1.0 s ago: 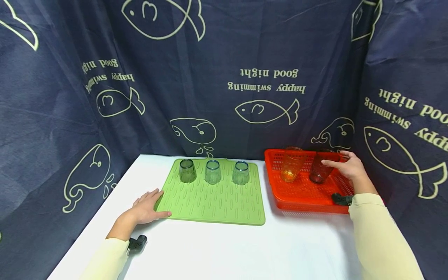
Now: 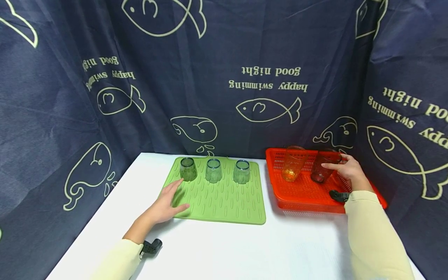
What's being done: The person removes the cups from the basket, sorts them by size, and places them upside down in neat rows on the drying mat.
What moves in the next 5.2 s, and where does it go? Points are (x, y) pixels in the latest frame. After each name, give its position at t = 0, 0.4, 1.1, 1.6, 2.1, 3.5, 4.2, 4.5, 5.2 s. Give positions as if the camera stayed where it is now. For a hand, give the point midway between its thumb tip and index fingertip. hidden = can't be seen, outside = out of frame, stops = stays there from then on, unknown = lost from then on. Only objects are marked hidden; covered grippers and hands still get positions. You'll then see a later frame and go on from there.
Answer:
tall smoky gray glass: (323, 166) (323, 166) (323, 167) (326, 160) (327, 158) (292, 179) (269, 195) (260, 202) (247, 211)
right hand: (335, 160) (332, 160) (330, 159) (334, 151) (333, 150) (295, 172) (270, 190) (261, 198) (243, 212)

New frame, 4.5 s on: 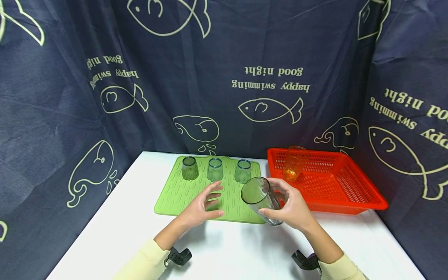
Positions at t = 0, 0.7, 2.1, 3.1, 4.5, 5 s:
tall smoky gray glass: (262, 201) (249, 210) (242, 210) (240, 208) (233, 204) (228, 199)
left hand: (223, 197) (233, 203) (237, 209) (220, 206) (212, 201) (199, 201)
right hand: (263, 197) (245, 210) (239, 213) (250, 206) (247, 204) (242, 200)

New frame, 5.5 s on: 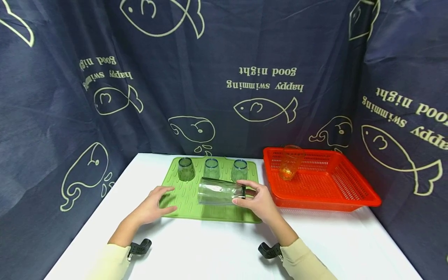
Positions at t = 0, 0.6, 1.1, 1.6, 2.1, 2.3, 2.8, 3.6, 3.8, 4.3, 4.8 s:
tall smoky gray glass: (221, 192) (216, 186) (214, 180) (210, 178) (205, 179) (203, 179) (199, 178) (195, 180) stops
left hand: (175, 198) (164, 203) stops
right hand: (235, 192) (230, 186) (228, 180) (223, 177) (215, 174) (213, 173) (208, 170) (199, 169) (197, 169) (193, 168) (189, 170)

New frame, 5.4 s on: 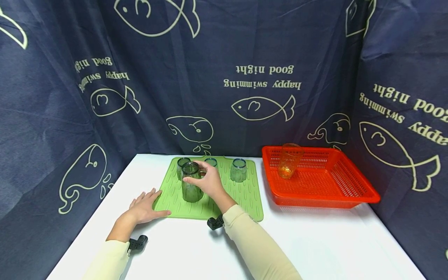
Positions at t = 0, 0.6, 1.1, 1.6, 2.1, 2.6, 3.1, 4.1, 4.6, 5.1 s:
right hand: (187, 171) (187, 171) (187, 171) (187, 171) (187, 171) (188, 172) (195, 176) (224, 187) (236, 188) (257, 184)

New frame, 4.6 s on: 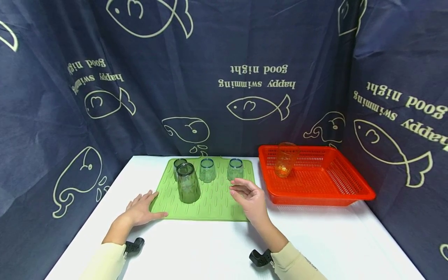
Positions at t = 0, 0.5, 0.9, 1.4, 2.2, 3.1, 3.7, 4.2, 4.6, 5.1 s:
right hand: (232, 188) (253, 184) (267, 177) (284, 160) (295, 144) (293, 147) (293, 150) (292, 153) (290, 155) (289, 156)

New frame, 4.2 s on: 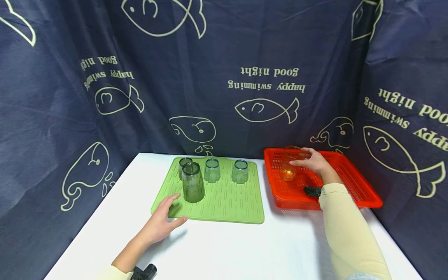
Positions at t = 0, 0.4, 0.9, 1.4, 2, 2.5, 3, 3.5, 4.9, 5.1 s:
tall amber glass: (290, 163) (290, 163) (290, 164) (292, 162) (291, 161) (286, 166) (284, 172) (276, 180) (253, 209) (251, 210)
left hand: (183, 206) (189, 208) (199, 209) (209, 205) (215, 195) (218, 191) (222, 190) (226, 191) (239, 206) (240, 207)
right hand: (298, 156) (296, 159) (295, 159) (296, 157) (295, 156) (289, 160) (285, 168) (277, 177) (250, 212) (250, 213)

